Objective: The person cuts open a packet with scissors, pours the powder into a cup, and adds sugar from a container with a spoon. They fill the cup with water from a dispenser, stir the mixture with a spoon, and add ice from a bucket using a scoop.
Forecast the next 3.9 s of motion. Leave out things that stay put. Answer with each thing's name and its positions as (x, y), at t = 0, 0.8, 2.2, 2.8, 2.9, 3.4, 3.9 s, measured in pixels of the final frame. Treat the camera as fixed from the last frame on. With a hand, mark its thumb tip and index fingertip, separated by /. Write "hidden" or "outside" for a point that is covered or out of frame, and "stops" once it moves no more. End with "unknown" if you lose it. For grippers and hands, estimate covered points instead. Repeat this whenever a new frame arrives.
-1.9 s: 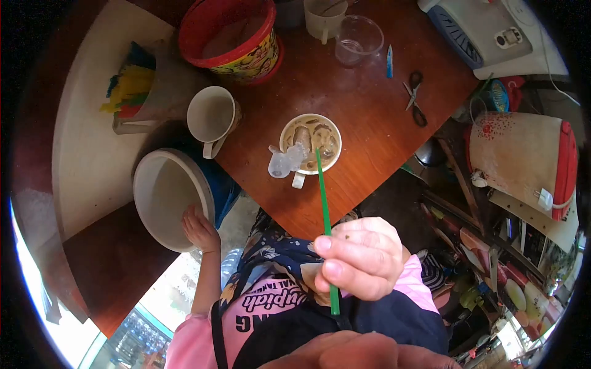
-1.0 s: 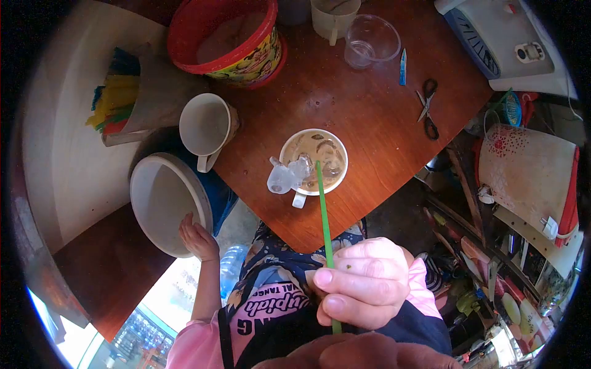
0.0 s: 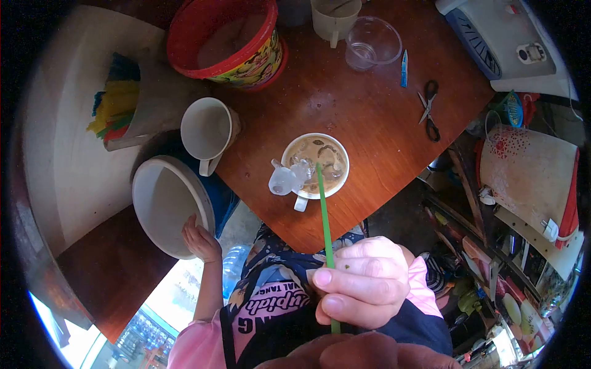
green drinking straw: (328, 244) (327, 239) (325, 238) (325, 233) (325, 233) (335, 258) (357, 205)
right hand: (314, 304)/(324, 294) (314, 296)/(322, 288) (314, 293)/(321, 287) (313, 282)/(320, 275) (313, 283)/(320, 275) (318, 319)/(328, 315) (339, 262)/(379, 242)

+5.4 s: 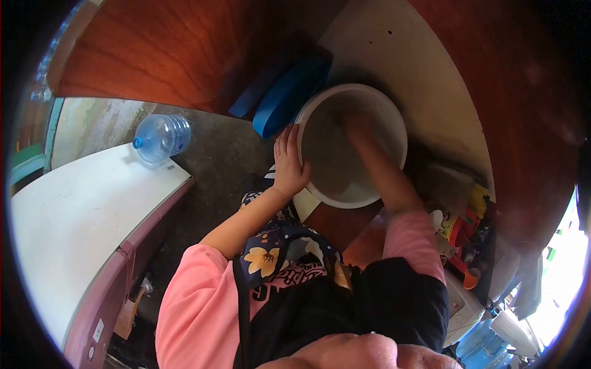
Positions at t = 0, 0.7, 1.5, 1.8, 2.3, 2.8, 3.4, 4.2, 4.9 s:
green drinking straw: hidden hidden (398, 288) (398, 288) (398, 288) (398, 288) (398, 288) (402, 286) (382, 295)
clear plastic ice scoop: hidden hidden (304, 130) (340, 161) (383, 279) (393, 284) (397, 288) hidden hidden
left hand: (303, 159)/(296, 126) (304, 157)/(298, 124) (288, 133)/(275, 109) (279, 126)/(267, 103) (274, 127)/(259, 102) (274, 128)/(259, 103) (272, 127)/(257, 103) (269, 123)/(258, 99) (258, 118)/(251, 94)
right hand: (344, 122)/(345, 121) (311, 133)/(312, 126) (316, 140)/(313, 137) (347, 181)/(343, 182) (376, 292)/(367, 293) (389, 298)/(385, 300) (394, 304)/(389, 302) (405, 294)/(410, 296) (387, 305)/(396, 306)

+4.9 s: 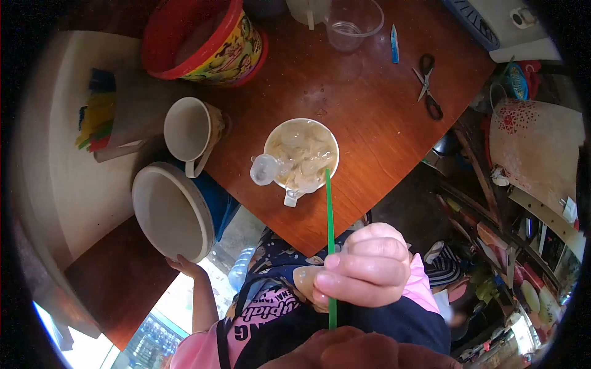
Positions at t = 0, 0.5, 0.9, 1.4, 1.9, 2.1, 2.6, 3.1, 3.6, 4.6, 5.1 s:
green drinking straw: (331, 242) (334, 219) (333, 219) (334, 222) (329, 220) (327, 218) (322, 221) (321, 224) (324, 223) hidden hidden
white patterned mug of iced coffee: (301, 156) (301, 156) (301, 156) (301, 156) (301, 156) (301, 156) (301, 156) (301, 156) (301, 156) (353, 151) (498, 30)
right hand: (313, 281)/(318, 273) (319, 269)/(324, 255) (317, 270)/(324, 255) (317, 274)/(324, 258) (314, 270)/(320, 255) (313, 268)/(319, 252) (312, 266)/(315, 251) (313, 265)/(313, 249) (320, 240)/(315, 222) (356, 191)/(355, 205) (497, 42)/(493, 53)

